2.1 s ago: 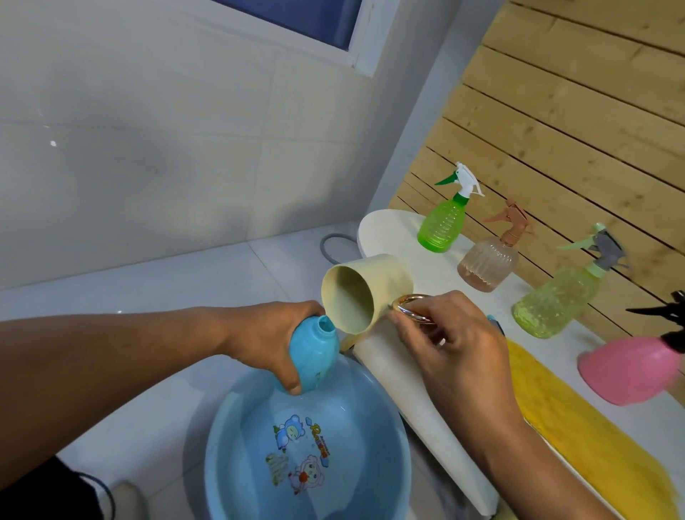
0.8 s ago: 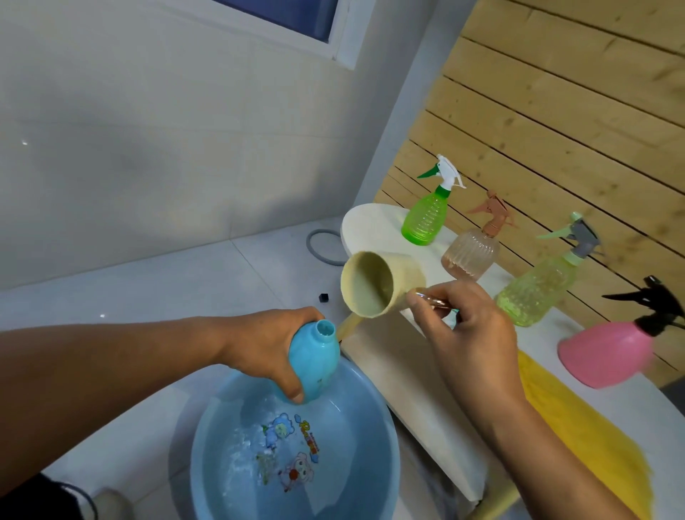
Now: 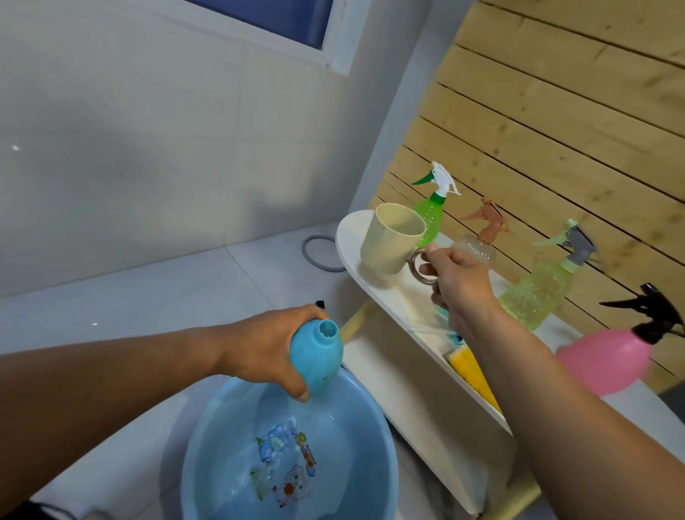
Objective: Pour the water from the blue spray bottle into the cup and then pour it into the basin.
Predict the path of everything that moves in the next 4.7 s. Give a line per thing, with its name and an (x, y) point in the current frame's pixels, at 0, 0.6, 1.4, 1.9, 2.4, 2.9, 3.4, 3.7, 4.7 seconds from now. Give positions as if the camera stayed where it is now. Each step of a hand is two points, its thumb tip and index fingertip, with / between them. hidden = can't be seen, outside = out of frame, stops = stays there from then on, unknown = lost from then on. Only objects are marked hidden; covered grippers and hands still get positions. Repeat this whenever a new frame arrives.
cream cup with gold ring handle: (392, 238) (372, 241) stops
blue spray bottle body: (317, 355) (311, 350) (313, 352) (331, 349) (339, 346) (332, 342) (345, 341) (370, 330) (402, 304)
grey and blue spray head: (451, 327) hidden hidden (470, 329) (467, 322) (489, 238) (468, 218) (455, 250) (543, 193)
left hand: (311, 396)/(331, 332) (306, 390)/(325, 327) (308, 392)/(329, 331) (330, 390)/(345, 325) (337, 387)/(351, 319) (334, 381)/(344, 317) (348, 381)/(357, 313) (375, 372)/(385, 302) (409, 332)/(422, 273)
right hand: (431, 243)/(426, 260) (398, 250)/(394, 258) (396, 242)/(401, 254) (466, 306)/(487, 330) (447, 318)/(462, 331) (465, 242)/(467, 254) (405, 239)/(419, 236) (392, 270)/(406, 264) (434, 252)/(429, 231)

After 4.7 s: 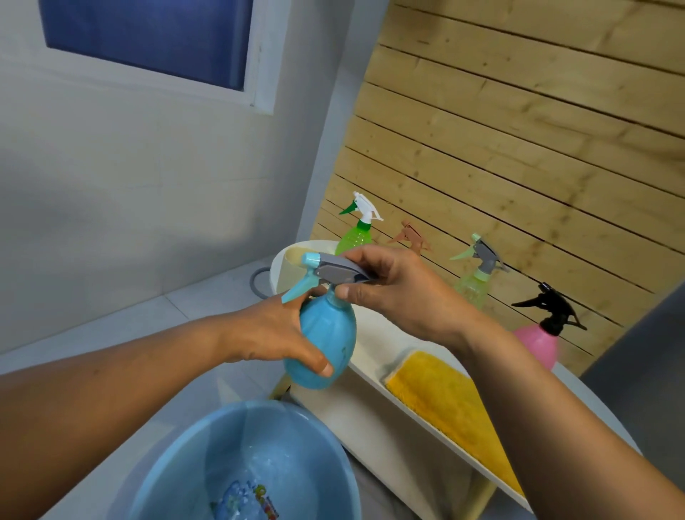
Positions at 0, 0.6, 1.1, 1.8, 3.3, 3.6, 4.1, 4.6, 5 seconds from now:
blue spray bottle body: (323, 341) (371, 318) (383, 332) (383, 336) (388, 332) (386, 332) (383, 334) (383, 327) (393, 319)
grey and blue spray head: (335, 271) (391, 260) (401, 272) (404, 274) (406, 273) (405, 272) (404, 273) (400, 272) (414, 263)
left hand: (331, 369)/(340, 307) (379, 340)/(380, 286) (391, 353)/(393, 302) (389, 356)/(393, 303) (403, 351)/(392, 295) (402, 354)/(391, 298) (384, 352)/(395, 298) (403, 346)/(375, 303) (416, 351)/(388, 296)
right hand: (339, 291)/(332, 271) (384, 280)/(387, 266) (394, 295)/(396, 270) (389, 296)/(397, 289) (395, 292)/(403, 289) (394, 291)/(402, 289) (392, 290)/(400, 289) (388, 289)/(395, 290) (398, 284)/(405, 286)

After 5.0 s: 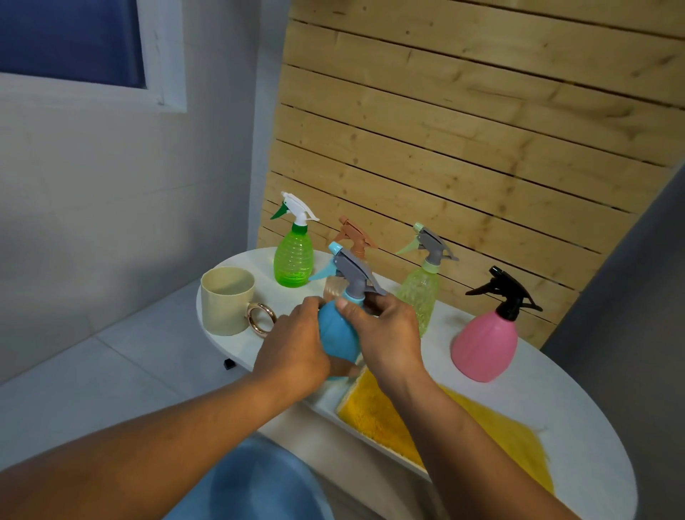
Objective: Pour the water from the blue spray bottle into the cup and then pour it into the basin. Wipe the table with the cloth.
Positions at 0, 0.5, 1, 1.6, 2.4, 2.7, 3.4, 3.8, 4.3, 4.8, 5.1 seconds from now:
blue spray bottle body: (338, 336) (469, 326) (552, 361) (547, 383) (550, 385) (549, 386) (560, 386) stops
grey and blue spray head: (351, 270) (494, 249) (584, 289) (580, 323) (588, 329) (590, 330) (597, 333) stops
yellow cloth: (466, 429) (466, 429) (466, 429) (466, 429) (466, 429) (466, 429) (442, 424) (452, 415) (536, 460) (556, 468) (528, 471)
left hand: (366, 371)/(330, 310) (469, 369)/(470, 303) (537, 406)/(549, 344) (545, 436)/(551, 367) (547, 433)/(552, 370) (528, 430)/(547, 378) (373, 371)/(392, 336) (378, 368)/(376, 337) (374, 384)/(374, 356) (368, 377)/(369, 356) (348, 361)/(361, 330)
right hand: (335, 297)/(346, 297) (493, 278)/(491, 286) (589, 316)/(585, 323) (586, 340)/(582, 344) (596, 346)/(589, 344) (598, 349)/(593, 347) (394, 426)/(392, 385) (408, 411)/(407, 371) (499, 444)/(495, 403) (543, 469)/(527, 422) (482, 454)/(466, 407)

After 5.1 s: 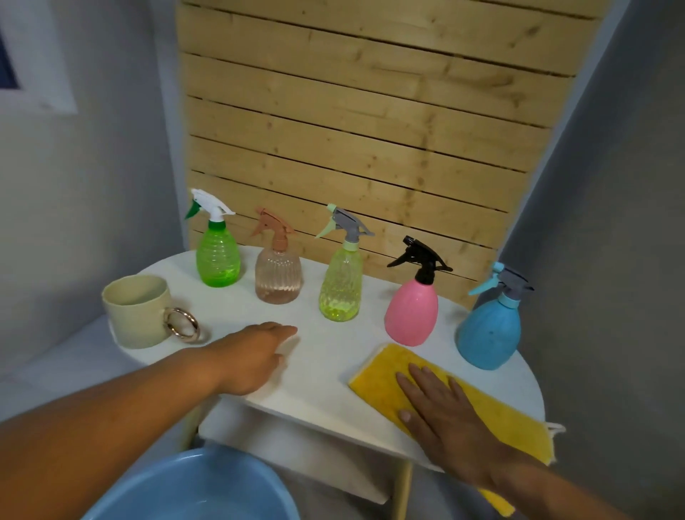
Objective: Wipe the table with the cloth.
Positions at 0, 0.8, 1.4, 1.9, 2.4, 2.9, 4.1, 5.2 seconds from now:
cream cup with gold ring handle: (139, 310) (139, 310) (128, 305) (91, 269) (86, 272) (122, 302) (137, 313) (137, 313)
yellow cloth: (452, 416) (315, 362) (289, 349) (239, 328) (203, 340) (287, 376) (313, 383) (359, 391)
left hand: (279, 350)/(292, 318) (185, 331)/(217, 269) (157, 325)/(163, 261) (124, 288)/(136, 218) (118, 290)/(130, 218) (148, 322)/(164, 251) (180, 305)/(174, 241) (281, 373)/(299, 339)
right hand: (407, 411)/(397, 371) (250, 353)/(261, 322) (223, 339)/(236, 310) (167, 321)/(182, 296) (127, 349)/(118, 322) (226, 398)/(210, 361) (248, 406)/(234, 366) (310, 407)/(294, 374)

